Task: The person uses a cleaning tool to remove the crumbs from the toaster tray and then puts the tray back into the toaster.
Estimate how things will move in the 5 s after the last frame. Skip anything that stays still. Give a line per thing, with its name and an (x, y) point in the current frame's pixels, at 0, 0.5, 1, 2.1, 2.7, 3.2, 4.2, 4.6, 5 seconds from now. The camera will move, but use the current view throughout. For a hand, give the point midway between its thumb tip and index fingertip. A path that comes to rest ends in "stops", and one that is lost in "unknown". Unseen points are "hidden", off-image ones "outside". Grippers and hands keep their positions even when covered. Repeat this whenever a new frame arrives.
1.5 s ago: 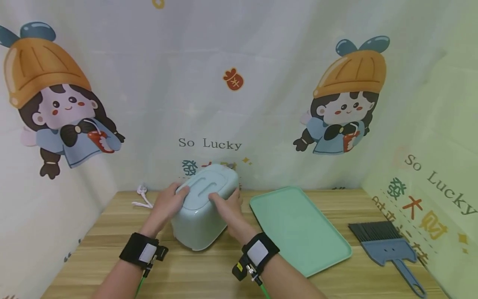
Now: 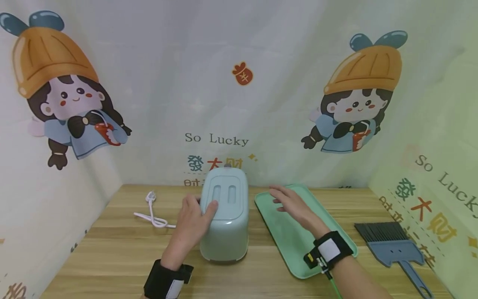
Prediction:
green plastic tray: (303, 230) (303, 230) (304, 230) (290, 232) stops
right hand: (262, 185) (320, 208) (326, 221) (315, 232) (312, 235) (313, 238) (265, 232) (237, 249) (234, 248)

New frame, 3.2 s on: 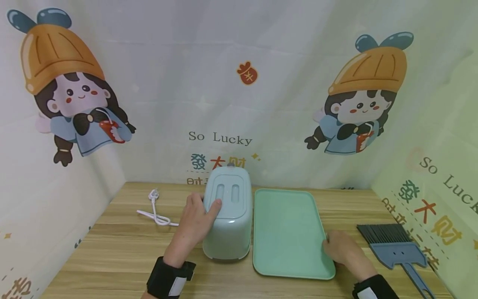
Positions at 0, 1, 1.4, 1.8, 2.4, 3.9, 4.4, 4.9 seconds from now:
metal crumb tray: hidden hidden hidden hidden hidden (222, 266) (224, 271) (223, 276)
right hand: (315, 238) (268, 231) (240, 247) (237, 246) (233, 241) (234, 246) (227, 261) (224, 271)

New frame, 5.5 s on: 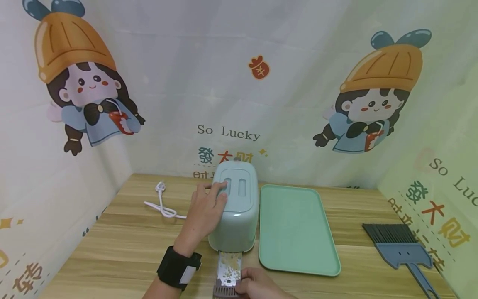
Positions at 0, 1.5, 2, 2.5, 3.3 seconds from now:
metal crumb tray: (229, 272) hidden hidden (278, 258) (284, 221)

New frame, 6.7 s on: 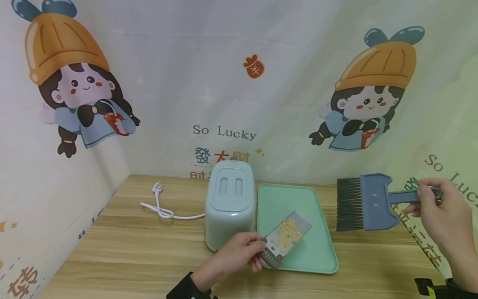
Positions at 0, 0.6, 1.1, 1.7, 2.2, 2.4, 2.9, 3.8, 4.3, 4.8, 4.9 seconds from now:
metal crumb tray: (285, 238) (281, 246) (271, 258) (269, 265) (272, 259) (271, 261) (273, 257) (275, 257) (270, 265) (282, 258) (285, 255)
blue hand brush: (376, 202) (319, 203) (303, 224) (296, 229) (302, 229) (302, 224) (296, 232) (301, 232) (295, 227) (306, 218) (305, 213)
right hand: (400, 181) (339, 175) (315, 188) (307, 193) (311, 194) (313, 191) (304, 197) (308, 196) (306, 191) (317, 189) (318, 187)

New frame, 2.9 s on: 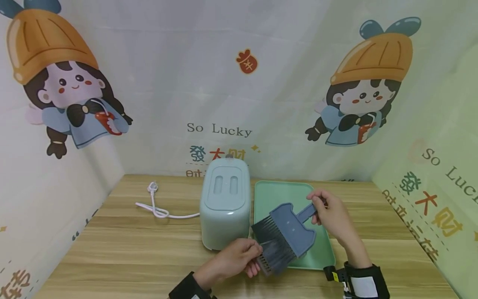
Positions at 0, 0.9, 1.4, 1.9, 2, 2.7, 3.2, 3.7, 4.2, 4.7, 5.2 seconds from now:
metal crumb tray: (270, 256) (271, 256) (266, 263) (278, 257) (281, 254) (270, 260) (265, 263) (279, 256) (272, 255) stops
blue hand brush: (291, 230) (297, 230) (290, 225) (302, 217) (300, 211) (294, 224) (288, 224) (295, 214) (301, 222) (296, 223) (299, 228)
right hand: (300, 194) (305, 193) (302, 188) (313, 185) (314, 184) (304, 189) (300, 188) (307, 185) (309, 188) (308, 185) (303, 192)

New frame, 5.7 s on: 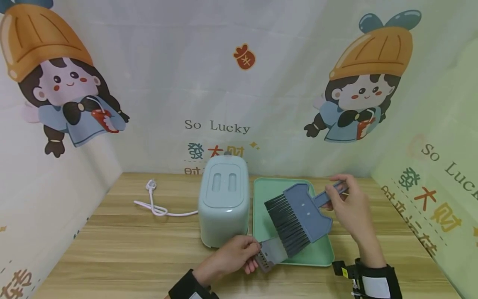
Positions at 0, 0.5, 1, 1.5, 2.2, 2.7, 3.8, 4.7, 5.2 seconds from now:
metal crumb tray: (275, 251) (273, 251) (263, 260) (277, 249) (278, 248) (278, 244) (276, 238) stops
blue hand brush: (306, 213) (301, 224) (289, 225) (307, 220) (308, 216) (322, 203) (322, 203) (319, 196) (325, 212)
left hand: (255, 243) (255, 243) (255, 244) (254, 243) (255, 241) (255, 239) (254, 236) (254, 234) (254, 232)
right hand: (314, 181) (304, 188) (296, 186) (310, 185) (314, 183) (334, 179) (331, 179) (336, 177) (334, 184)

